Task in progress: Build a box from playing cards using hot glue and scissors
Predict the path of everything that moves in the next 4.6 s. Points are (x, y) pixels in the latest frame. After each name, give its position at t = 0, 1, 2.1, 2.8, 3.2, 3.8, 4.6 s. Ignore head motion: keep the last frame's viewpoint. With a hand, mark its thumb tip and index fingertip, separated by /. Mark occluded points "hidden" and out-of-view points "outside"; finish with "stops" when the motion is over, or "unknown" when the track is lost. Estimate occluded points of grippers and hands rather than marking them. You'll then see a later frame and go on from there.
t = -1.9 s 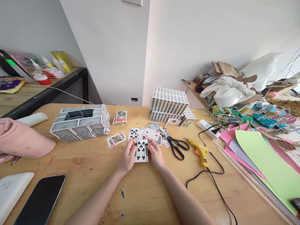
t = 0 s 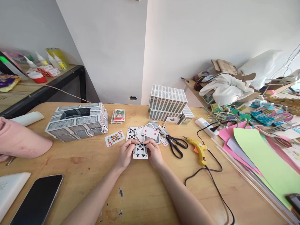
seven of clubs playing card: (140, 151) (135, 158) (135, 152) (134, 151) (138, 150) (137, 151) (141, 147)
right hand: (145, 146)/(145, 145) (142, 151)/(139, 152) (138, 148)/(138, 151) (138, 151)/(137, 150) (141, 146)/(140, 148) (141, 150)/(138, 147) (144, 144)/(143, 144)

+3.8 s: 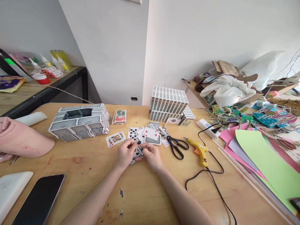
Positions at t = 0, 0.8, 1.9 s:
seven of clubs playing card: (137, 152) (141, 147) (141, 144)
right hand: (142, 150)/(139, 148) (145, 145)/(144, 144) (146, 144)/(144, 139)

